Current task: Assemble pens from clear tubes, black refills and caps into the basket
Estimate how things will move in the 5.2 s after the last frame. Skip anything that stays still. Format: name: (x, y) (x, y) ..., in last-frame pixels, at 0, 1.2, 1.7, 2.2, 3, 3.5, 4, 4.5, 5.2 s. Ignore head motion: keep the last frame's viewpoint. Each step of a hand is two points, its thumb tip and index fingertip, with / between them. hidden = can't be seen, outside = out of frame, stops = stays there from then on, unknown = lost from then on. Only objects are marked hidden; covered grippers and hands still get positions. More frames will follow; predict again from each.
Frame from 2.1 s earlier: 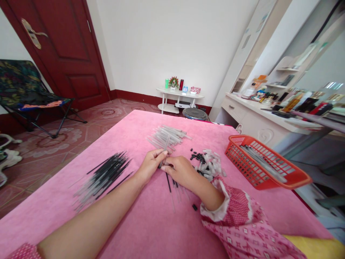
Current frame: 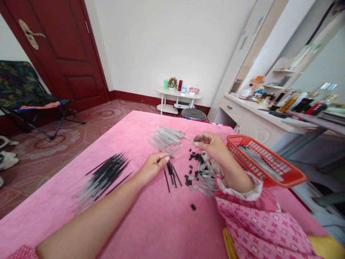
clear pen tube: (171, 153) (173, 157) (175, 157) (199, 147) hidden hidden hidden hidden hidden
translucent pen cap: (193, 143) (185, 152) (187, 154) (211, 152) hidden hidden hidden hidden hidden
black pen refill: hidden hidden hidden hidden hidden hidden hidden (164, 183) (171, 166)
left hand: (171, 158)/(175, 159) (173, 161)/(174, 166) (169, 162)/(172, 160) (164, 154)/(169, 153) (153, 150)/(159, 152) (151, 147)/(157, 150) (160, 150)/(162, 154) (150, 144)/(151, 146) (153, 145)/(156, 148)
right hand: (194, 144)/(195, 141) (187, 152)/(184, 152) (186, 155)/(183, 155) (213, 154)/(210, 153) (195, 163)/(191, 160) (173, 151)/(171, 151) (171, 159)/(171, 159) (168, 186)/(172, 182) (178, 171)/(176, 174)

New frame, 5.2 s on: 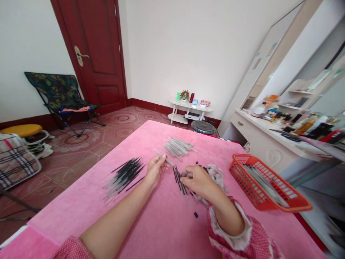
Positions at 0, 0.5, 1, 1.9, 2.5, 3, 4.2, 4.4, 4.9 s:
clear pen tube: (164, 158) (168, 161) (165, 158) (172, 162) stops
black pen refill: (180, 175) (181, 163) (167, 158) (172, 162) stops
small black end cap: hidden hidden (196, 174) (186, 164) (186, 164) (186, 165) (185, 167) (185, 167) (183, 170)
left hand: (166, 155)/(168, 158) (170, 159)/(169, 160) (164, 158)/(164, 157) (173, 161)/(173, 161) (174, 162)/(173, 161) (175, 163)/(173, 161) (175, 163)/(173, 163) (175, 163)/(173, 162) (174, 162)/(174, 160)
right hand: (184, 180)/(183, 182) (194, 161)/(193, 166) (198, 177)/(194, 175) (187, 166)/(186, 164) (187, 166)/(185, 164) (187, 163)/(185, 170) (186, 165)/(185, 173) (186, 165)/(186, 174) (191, 163)/(191, 172)

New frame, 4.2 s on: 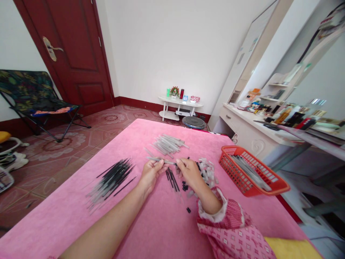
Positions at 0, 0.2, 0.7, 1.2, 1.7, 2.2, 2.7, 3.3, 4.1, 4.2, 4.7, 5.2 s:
clear pen tube: (164, 162) (164, 162) (163, 161) (164, 161) (171, 165) (171, 164) (172, 163) (171, 167) (173, 173) (173, 173) (170, 173) (250, 159)
black pen refill: (164, 162) (164, 162) (163, 161) (164, 161) (171, 165) (171, 164) (172, 163) (171, 167) (173, 173) (173, 173) (170, 173) (250, 159)
small black end cap: (176, 164) (175, 164) (174, 167) (167, 168) (160, 170) (160, 170) (160, 170) (160, 172) (159, 171) (159, 171) (159, 171) hidden
translucent pen cap: hidden hidden hidden (205, 163) (201, 162) (192, 155) (186, 157) (183, 163) (184, 171) (183, 170) (179, 173) hidden
left hand: (165, 161)/(164, 161) (165, 161)/(164, 160) (164, 160)/(164, 158) (166, 160)/(171, 161) (172, 166)/(174, 165) (172, 166)/(174, 166) (173, 165)/(173, 171) (173, 169)/(175, 168) (171, 178)/(174, 172) (171, 177)/(175, 172) (169, 165)/(170, 173) (150, 153)/(157, 160)
right hand: (177, 161)/(176, 170) (176, 162)/(177, 171) (181, 160)/(182, 169) (205, 167)/(204, 165) (201, 165)/(203, 165) (193, 156)/(191, 150) (187, 156)/(188, 155) (183, 162)/(188, 162) (187, 169)/(189, 169) (187, 169)/(188, 169) (179, 174)/(177, 175) (250, 158)/(253, 160)

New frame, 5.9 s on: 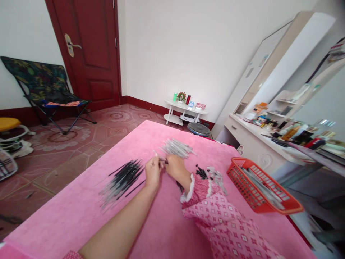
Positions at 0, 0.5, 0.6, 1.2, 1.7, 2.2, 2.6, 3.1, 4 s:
clear pen tube: (160, 158) (161, 160) (161, 160) (165, 160) (165, 160) (165, 160) (167, 161) stops
black pen refill: hidden hidden hidden hidden (182, 186) (182, 177) (182, 178) (171, 162) (170, 162)
left hand: (158, 155)/(164, 163) (160, 155)/(166, 163) (160, 155)/(166, 163) (167, 158)/(170, 160) (166, 157)/(168, 159) (164, 156)/(167, 159) (167, 157)/(168, 160) (167, 160)/(168, 160) (166, 160)/(167, 160)
right hand: (167, 162)/(167, 163) (168, 164)/(169, 164) (169, 164)/(170, 164) (181, 176)/(183, 174) (184, 185)/(186, 184) (188, 183)/(189, 187) (189, 186)/(192, 190) (197, 164)/(197, 168) (197, 180)/(194, 179)

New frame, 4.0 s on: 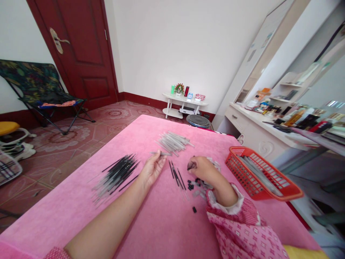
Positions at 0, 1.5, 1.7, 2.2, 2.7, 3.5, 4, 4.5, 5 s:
clear pen tube: (161, 154) (165, 156) (165, 156) (165, 156) (165, 155) (165, 157) (165, 159) (170, 158) (173, 159)
black pen refill: (163, 155) (165, 156) (165, 156) (165, 156) (165, 155) (165, 157) (165, 159) (170, 158) (173, 159)
small black end cap: (191, 168) (180, 159) (180, 159) (179, 159) (178, 158) (178, 160) (160, 171) (161, 164) (163, 164)
translucent pen cap: hidden hidden hidden hidden hidden hidden (208, 160) (209, 161) (194, 153)
left hand: (160, 153)/(160, 153) (167, 156)/(166, 155) (168, 157)/(167, 155) (166, 155)/(165, 154) (166, 155)/(165, 154) (167, 156)/(166, 155) (166, 154)/(171, 154) (174, 159)/(175, 157) (177, 161)/(177, 161)
right hand: (192, 171)/(188, 170) (181, 161)/(180, 163) (182, 159)/(182, 165) (181, 156)/(181, 166) (180, 157)/(180, 165) (178, 159)/(179, 166) (214, 164)/(210, 162) (215, 166)/(211, 164) (195, 152)/(195, 151)

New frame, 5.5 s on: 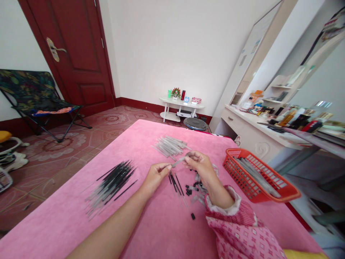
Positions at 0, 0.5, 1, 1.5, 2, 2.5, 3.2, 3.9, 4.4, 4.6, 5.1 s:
clear pen tube: (171, 166) (172, 169) (175, 167) (226, 146) hidden hidden hidden hidden hidden hidden hidden
black pen refill: (171, 166) (172, 169) (175, 167) (226, 146) hidden hidden hidden hidden hidden hidden hidden
small black end cap: (160, 170) (160, 173) (163, 172) (209, 140) hidden hidden hidden hidden hidden hidden hidden
translucent pen cap: (184, 159) (182, 165) (186, 164) (241, 150) hidden hidden hidden hidden hidden hidden hidden
clear pen tube: hidden hidden hidden hidden (162, 160) (160, 158) (162, 161) (155, 157) (158, 159) (160, 160) (165, 164)
left hand: (174, 167)/(174, 172) (174, 170)/(176, 173) (174, 171)/(177, 170) (165, 161)/(169, 160) (162, 159)/(167, 159) (159, 158)/(164, 157) (165, 161)/(166, 165) (159, 157)/(161, 158) (160, 158)/(162, 159) (162, 159)/(164, 159) (166, 162)/(167, 163)
right hand: (186, 157)/(187, 156) (183, 163)/(185, 163) (180, 166)/(180, 167) (235, 150)/(232, 149) (235, 159)/(233, 156) (174, 156)/(174, 155) (174, 170)/(175, 170) (182, 174)/(180, 178) (180, 176)/(179, 179) (179, 176)/(179, 179) (178, 170)/(180, 175)

